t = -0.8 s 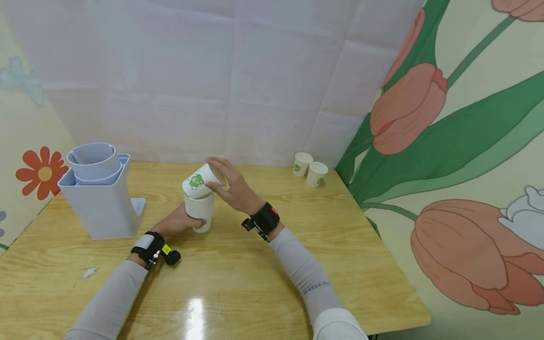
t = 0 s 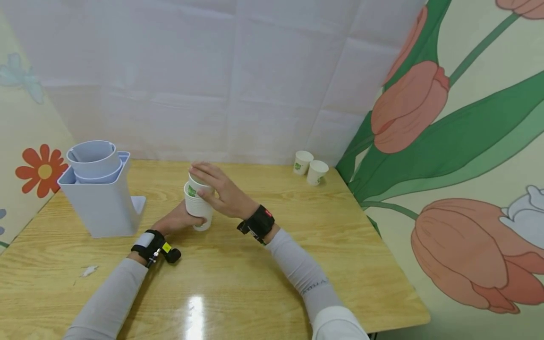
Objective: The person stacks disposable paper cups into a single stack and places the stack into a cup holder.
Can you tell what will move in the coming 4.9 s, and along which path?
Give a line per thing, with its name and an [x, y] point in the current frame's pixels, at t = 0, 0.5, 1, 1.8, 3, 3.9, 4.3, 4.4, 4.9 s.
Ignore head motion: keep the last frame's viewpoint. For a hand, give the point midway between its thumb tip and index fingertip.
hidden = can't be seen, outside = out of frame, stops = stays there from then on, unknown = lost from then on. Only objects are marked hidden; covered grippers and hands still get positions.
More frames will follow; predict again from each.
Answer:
white paper cup with green logo: [317, 172] [317, 172] [317, 172] [317, 171] hidden [267, 174] [250, 153] [244, 155] [221, 168]
right hand: [205, 181] [199, 190] [244, 160] [320, 160] [309, 169] [281, 160] [270, 142] [265, 143] [239, 155]

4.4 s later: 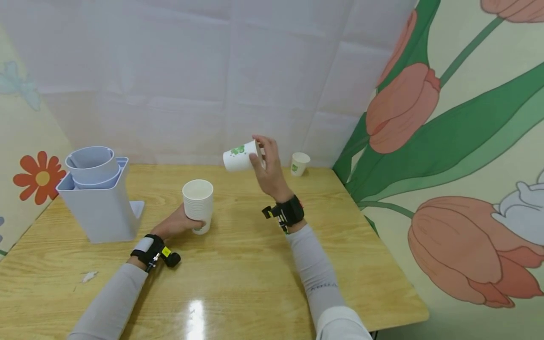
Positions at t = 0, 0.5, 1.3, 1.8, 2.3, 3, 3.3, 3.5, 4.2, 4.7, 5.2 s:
white paper cup with green logo: [241, 157] [219, 170] [200, 182] [196, 186] [190, 189] hidden hidden hidden hidden hidden hidden
right hand: [262, 145] [236, 158] [211, 176] [208, 179] [198, 195] [226, 170] [259, 157] [280, 151] [301, 157] stops

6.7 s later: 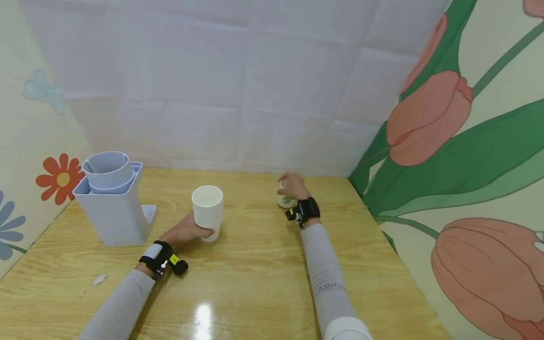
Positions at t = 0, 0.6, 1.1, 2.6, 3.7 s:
white paper cup with green logo: [286, 194] [252, 188] [230, 173] [202, 198] hidden
left hand: [225, 221] [225, 221] [226, 221] [228, 221] [211, 192]
right hand: [290, 187] [263, 172] [248, 160] [206, 195] [228, 184]

